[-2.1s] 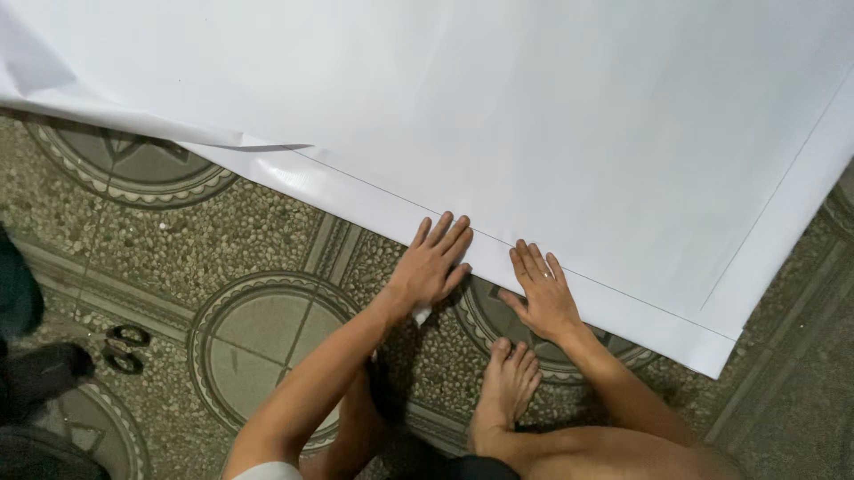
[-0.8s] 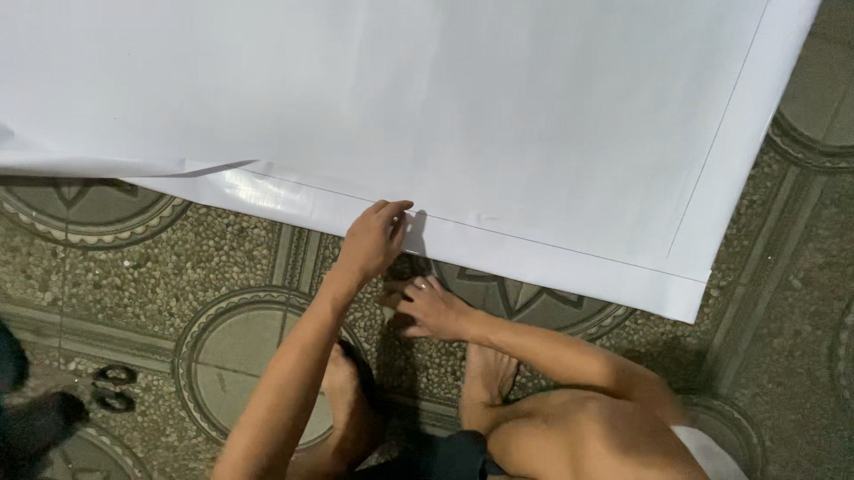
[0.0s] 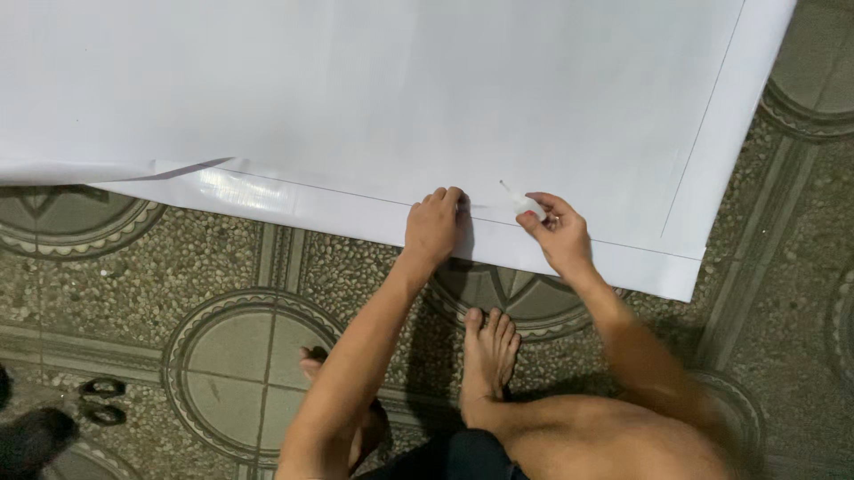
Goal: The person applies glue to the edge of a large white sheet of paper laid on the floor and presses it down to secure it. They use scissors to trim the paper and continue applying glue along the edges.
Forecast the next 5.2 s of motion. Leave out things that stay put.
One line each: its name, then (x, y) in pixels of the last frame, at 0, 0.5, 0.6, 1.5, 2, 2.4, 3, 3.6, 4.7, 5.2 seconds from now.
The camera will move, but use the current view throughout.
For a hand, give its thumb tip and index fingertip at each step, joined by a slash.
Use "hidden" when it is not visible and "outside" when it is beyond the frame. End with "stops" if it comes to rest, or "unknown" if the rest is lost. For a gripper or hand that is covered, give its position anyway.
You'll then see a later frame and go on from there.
small white glue bottle: (528, 207) (501, 201) (499, 200) (535, 194) (539, 223) (497, 273) (428, 318) (435, 329) stops
left hand: (456, 214)/(461, 199) (464, 217)/(462, 203) (465, 217)/(464, 205) (480, 239)/(473, 209) (481, 238)/(476, 204) (477, 244)/(471, 210) (477, 263)/(484, 234) (473, 245)/(483, 205) (433, 225)/(442, 190) (312, 181)/(271, 153)
right hand: (522, 219)/(533, 198) (501, 205)/(498, 191) (503, 202)/(497, 190) (527, 202)/(531, 184) (536, 231)/(547, 216) (497, 276)/(493, 258) (442, 320)/(435, 312) (507, 287)/(495, 272) (455, 237)/(466, 192) (656, 241)/(704, 225)

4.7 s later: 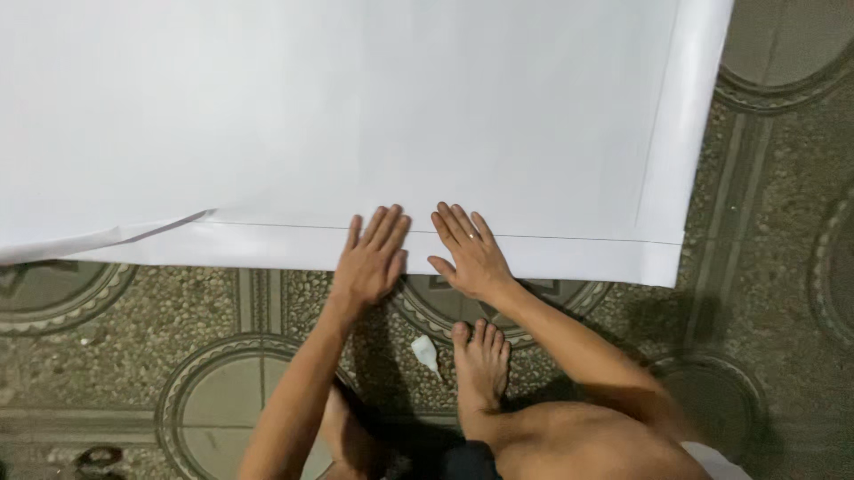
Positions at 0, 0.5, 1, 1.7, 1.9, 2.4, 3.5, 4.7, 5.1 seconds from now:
large white sheet: (354, 136) (354, 136) (372, 103) (242, 112) (239, 143) (235, 139) (230, 89) (220, 79) (217, 65)
left hand: (405, 252)/(409, 217) (277, 228)/(232, 206) (528, 289)/(514, 236) (335, 381)/(319, 371) (328, 382)/(314, 376) (488, 337)/(472, 340) (431, 291)/(408, 238) (430, 283)/(416, 234) (403, 236)/(380, 204)
right hand: (429, 261)/(433, 215) (626, 237)/(671, 214) (653, 243)/(673, 240) (401, 263)/(394, 219) (386, 273)/(379, 223) (447, 268)/(446, 237) (500, 255)/(523, 231) (513, 254)/(522, 233) (508, 262)/(530, 235)

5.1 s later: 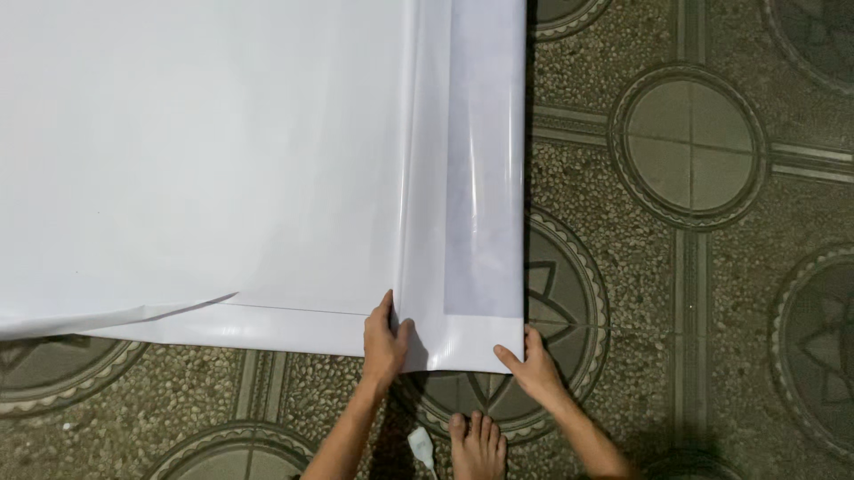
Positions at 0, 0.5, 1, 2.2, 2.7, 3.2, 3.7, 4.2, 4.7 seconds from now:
large white sheet: (267, 176) (274, 176) (274, 178) (261, 201) (263, 234) (265, 238) (260, 230) (226, 181) (226, 179)
left hand: (407, 320)/(387, 292) (406, 324)/(387, 296) (368, 321)/(356, 304) (339, 324)/(316, 309) (310, 316)/(293, 306) (285, 305)/(272, 305) (303, 324)/(246, 346) (304, 328)/(291, 338) (321, 331)/(334, 352)
right hand: (500, 349)/(518, 325) (483, 379)/(521, 309) (495, 367)/(495, 326) (478, 367)/(474, 320) (462, 369)/(459, 330) (458, 321)/(481, 298) (452, 298)/(467, 289) (454, 303)/(466, 294) (455, 206)/(463, 204)

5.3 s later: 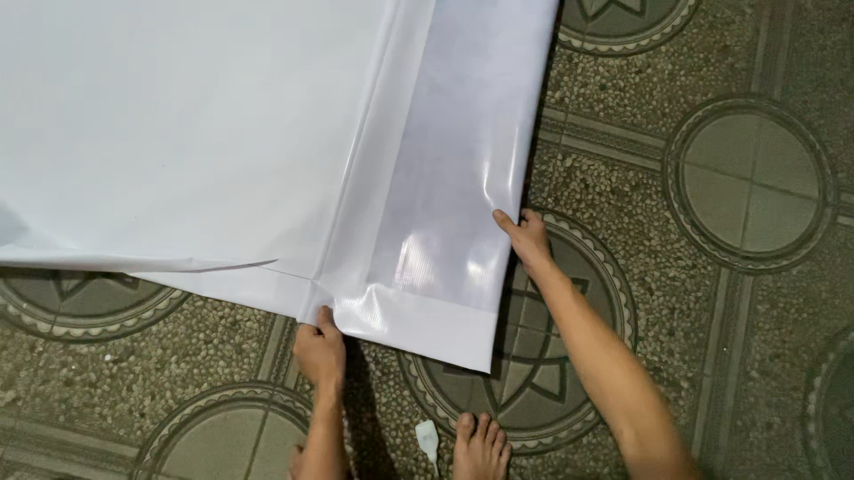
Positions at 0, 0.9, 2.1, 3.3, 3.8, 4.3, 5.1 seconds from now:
large white sheet: (287, 160) (310, 172) (365, 211) (368, 203) (366, 194) (377, 176) (375, 176)
left hand: (323, 312)/(326, 330) (358, 310)/(353, 325) (467, 377)/(456, 393) (467, 415)/(490, 417) (475, 412)/(493, 414) (357, 277)/(385, 262) (322, 314)/(286, 307)
right hand: (489, 210)/(513, 212) (534, 212)/(546, 214) (638, 285)/(645, 289) (639, 287)/(647, 290) (641, 287)/(650, 291) stops

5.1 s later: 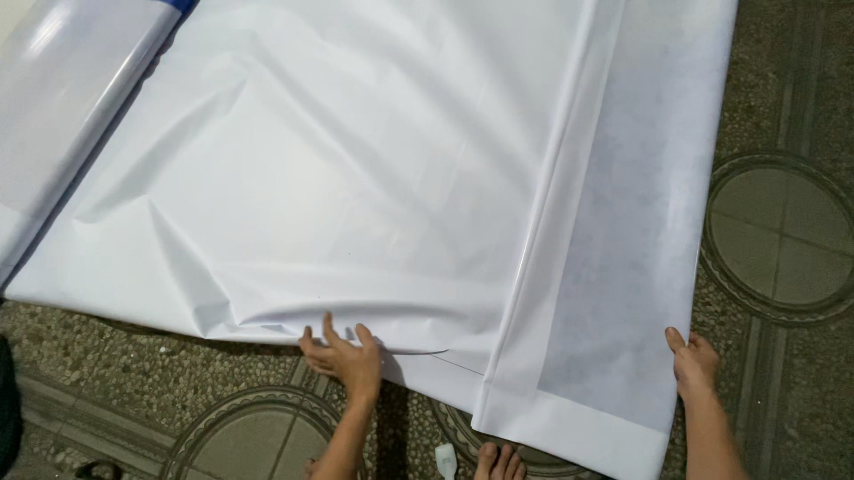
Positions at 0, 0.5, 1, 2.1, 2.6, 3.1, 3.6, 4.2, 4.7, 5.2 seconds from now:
large white sheet: (414, 207) (419, 215) (429, 216) (429, 218) (417, 204) (417, 204) (424, 198) (427, 212) (419, 226) (402, 236)
left hand: (360, 324)/(328, 315) (427, 357)/(435, 344) (438, 351)/(438, 346) (439, 360)/(447, 339) (481, 384)/(476, 343) (494, 432)/(508, 363) (495, 415)/(507, 396) (523, 426)/(526, 418) (430, 411)/(437, 396) (355, 382)/(393, 355)
right hand: (669, 331)/(683, 336) (671, 330)/(681, 334) (667, 341)/(679, 344) (651, 352)/(685, 342) (487, 393)/(491, 352) (501, 404)/(514, 352) (664, 373)/(702, 369) (730, 387)/(736, 398) (631, 414)/(643, 378) (499, 453)/(487, 407)

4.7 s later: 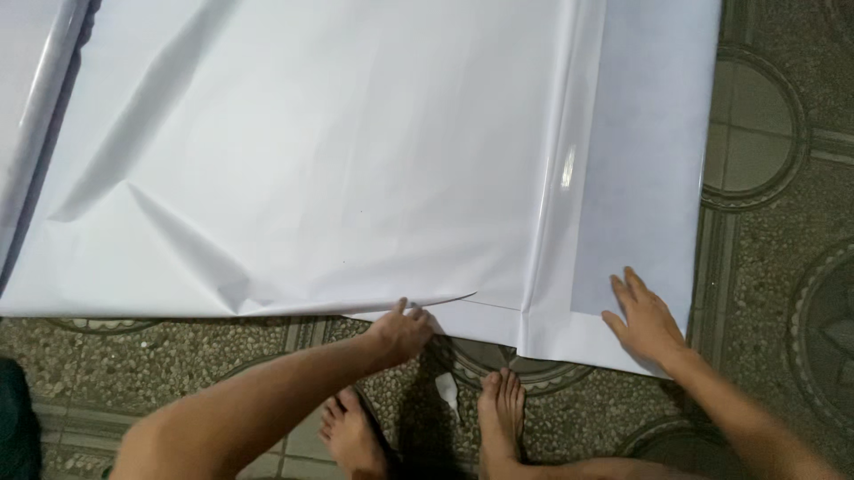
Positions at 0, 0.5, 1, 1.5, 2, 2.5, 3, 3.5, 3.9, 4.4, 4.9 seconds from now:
large white sheet: (380, 171) (365, 184) (367, 198) (383, 192) (371, 195) (369, 202) (360, 208) (360, 214) (352, 205) (357, 214) (358, 222)
left hand: (423, 346)/(428, 331) (346, 335)/(379, 302) (228, 301)/(240, 283) (183, 295)/(183, 280) (177, 306)/(187, 281) (221, 317)/(220, 286) (283, 278)/(273, 268) (278, 278)/(274, 270) (289, 279)/(274, 271) (287, 274)/(268, 269) (286, 274)/(273, 259)
right hand: (604, 313)/(612, 279) (492, 369)/(476, 332) (466, 369)/(450, 329) (464, 358)/(447, 327) (471, 340)/(452, 325) (479, 354)/(460, 334) (510, 361)/(490, 336) (519, 336)/(525, 331) (529, 335)/(528, 333) (448, 367)/(427, 337) (324, 336)/(299, 314)

